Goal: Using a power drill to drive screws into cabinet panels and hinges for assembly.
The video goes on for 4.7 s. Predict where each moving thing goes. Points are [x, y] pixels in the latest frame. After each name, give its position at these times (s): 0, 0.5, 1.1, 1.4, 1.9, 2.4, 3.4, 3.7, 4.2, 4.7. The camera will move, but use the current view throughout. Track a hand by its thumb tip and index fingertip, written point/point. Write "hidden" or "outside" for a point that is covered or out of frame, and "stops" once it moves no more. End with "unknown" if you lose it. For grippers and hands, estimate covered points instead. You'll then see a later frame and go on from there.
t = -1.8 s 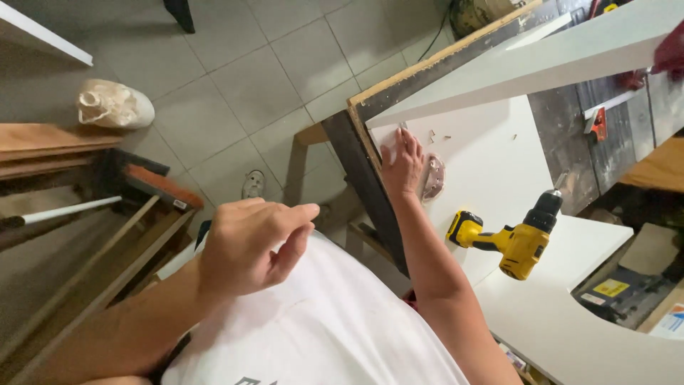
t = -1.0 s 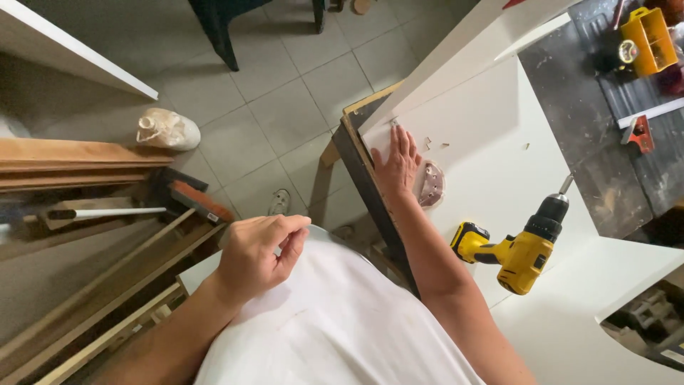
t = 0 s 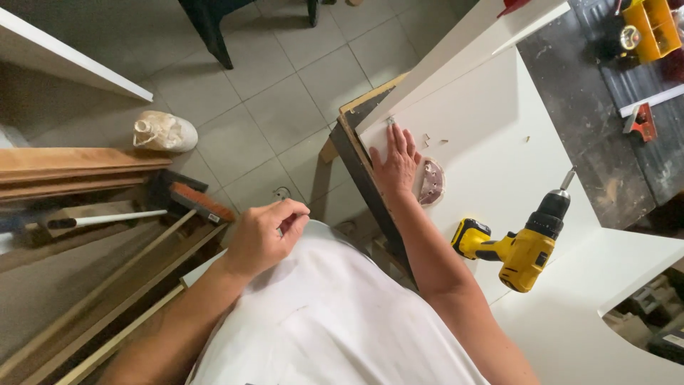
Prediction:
yellow cordless drill: [526, 252] [526, 252] [526, 252] [526, 252] [526, 252] [526, 252] [484, 250] [364, 229] [236, 229] [234, 208]
small metal screw: [426, 144] [426, 144] [426, 144] [426, 144] [426, 144] [426, 144] [426, 144] [426, 144] [431, 145] [423, 158]
left hand: [302, 216]/[305, 219] [306, 212]/[308, 210] [315, 212]/[318, 208] [311, 211]/[314, 208] [312, 211]/[314, 208] [339, 214]/[340, 211] [452, 261]/[473, 228] [366, 235]/[374, 212] [240, 236]/[242, 213] [241, 216]/[242, 199]
right hand: [371, 149]/[387, 125] [371, 150]/[388, 126] [371, 151]/[390, 127] [371, 151]/[390, 127] [373, 151]/[393, 127] [452, 255]/[443, 261] [542, 245]/[497, 213] [445, 172]/[444, 173] [432, 145]/[432, 146] [399, 156]/[396, 145]

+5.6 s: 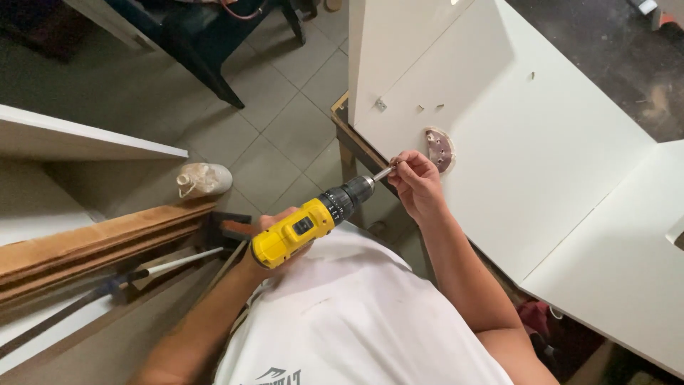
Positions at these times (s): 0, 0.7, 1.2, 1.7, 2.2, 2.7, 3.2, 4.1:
yellow cordless drill: [297, 230] [307, 213] [379, 97] [402, 75] [401, 78] [400, 78] [397, 76] [385, 75]
left hand: [290, 241]/[293, 235] [326, 225]/[315, 221] [384, 130]/[376, 134] [410, 96]/[390, 91] [412, 100]/[390, 96] [410, 101]/[388, 99] [413, 107]/[385, 99] [395, 101]/[370, 98]
right hand: [399, 164]/[400, 160] [399, 163]/[398, 163] [387, 104]/[387, 103] [391, 99]/[388, 96] [390, 100]/[389, 94] [391, 100]/[391, 92] [394, 97]/[396, 85] [388, 104]/[383, 94]

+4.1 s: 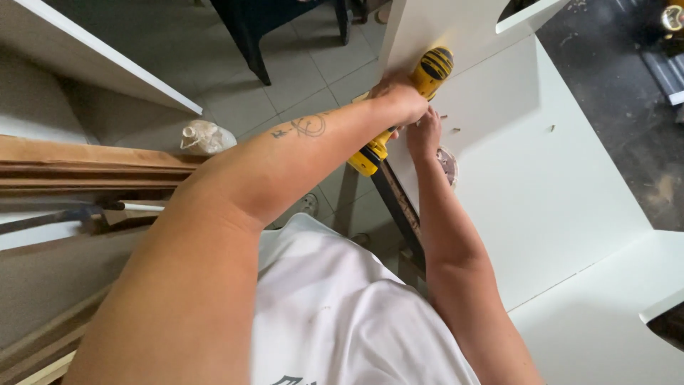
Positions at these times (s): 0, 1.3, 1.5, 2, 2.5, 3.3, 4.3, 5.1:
left hand: [423, 109]/[401, 100] [430, 109]/[409, 99] [435, 110]/[410, 96] [432, 113]/[408, 100] [429, 109]/[401, 99] [429, 99]/[408, 110] [433, 97]/[413, 96] [435, 96]/[417, 88]
right hand: [413, 117]/[411, 107] [411, 104]/[409, 98] [412, 103]/[410, 97] [417, 99]/[413, 95] [427, 95]/[420, 93] [451, 63]/[435, 65] stops

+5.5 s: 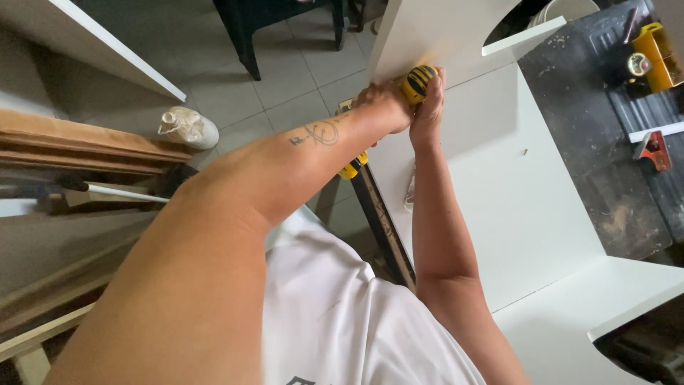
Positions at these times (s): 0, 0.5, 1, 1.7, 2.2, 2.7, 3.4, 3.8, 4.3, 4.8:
yellow cordless drill: [411, 91] [404, 95] [436, 121] [495, 245] [506, 250] [486, 242] stops
left hand: [412, 107]/[396, 109] [406, 112]/[388, 112] [422, 141]/[416, 125] [360, 217]/[366, 211] [324, 180]/[326, 177] [343, 134]/[353, 106] [373, 111]/[354, 113] [375, 112]/[359, 112] [372, 115]/[356, 115] [370, 115]/[354, 116]
right hand: [435, 76]/[419, 80] [423, 79]/[411, 83] [465, 131]/[428, 119] [527, 242]/[513, 230] [539, 252]/[519, 236] [452, 256]/[453, 261] [349, 141]/[392, 119] stops

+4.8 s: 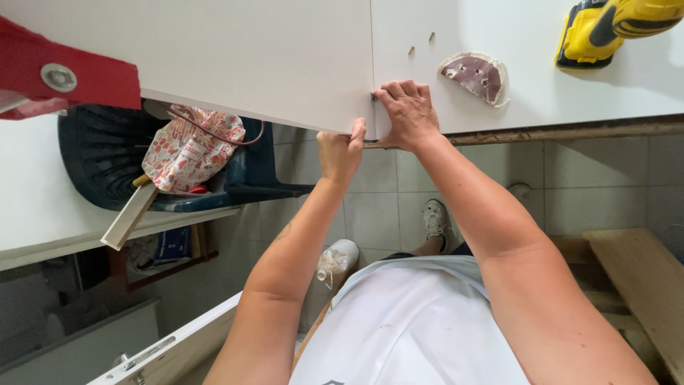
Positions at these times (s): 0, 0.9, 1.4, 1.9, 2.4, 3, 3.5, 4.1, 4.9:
small metal screw: [411, 51] [411, 51] [411, 51] [411, 51] [411, 51] [411, 51] [411, 51] [393, 43] hidden
left hand: [360, 121]/[356, 138] [358, 119]/[355, 138] [359, 121]/[353, 145] [360, 122]/[352, 145] [361, 122]/[354, 139] [359, 124]/[353, 145] [356, 130]/[341, 148] [352, 127]/[339, 149] [354, 122]/[346, 148]
right hand: [383, 143]/[376, 94] [381, 142]/[373, 94] [383, 144]/[371, 92] [376, 144]/[371, 92] [379, 142]/[370, 93] [415, 63]/[404, 43] [421, 64]/[400, 54] [393, 61]/[395, 60] [417, 100]/[399, 97]

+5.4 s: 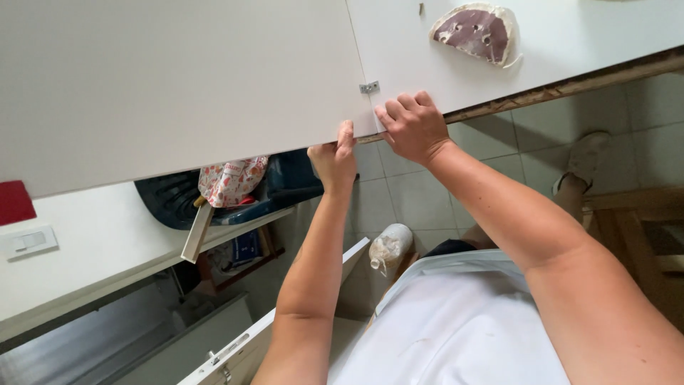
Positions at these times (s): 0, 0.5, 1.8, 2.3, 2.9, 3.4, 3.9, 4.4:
left hand: [348, 124]/[351, 139] [348, 126]/[352, 138] [342, 131]/[315, 125] [341, 135]/[320, 123] [346, 130]/[325, 120] [349, 128]/[343, 130] [352, 127]/[357, 142] [353, 128]/[359, 143]
right hand: [381, 129]/[382, 115] [385, 125]/[386, 119] [393, 112]/[395, 124] [393, 116]/[395, 126] [392, 116]/[394, 124] [386, 135]/[386, 121] [396, 98]/[394, 89] [398, 96]/[384, 86]

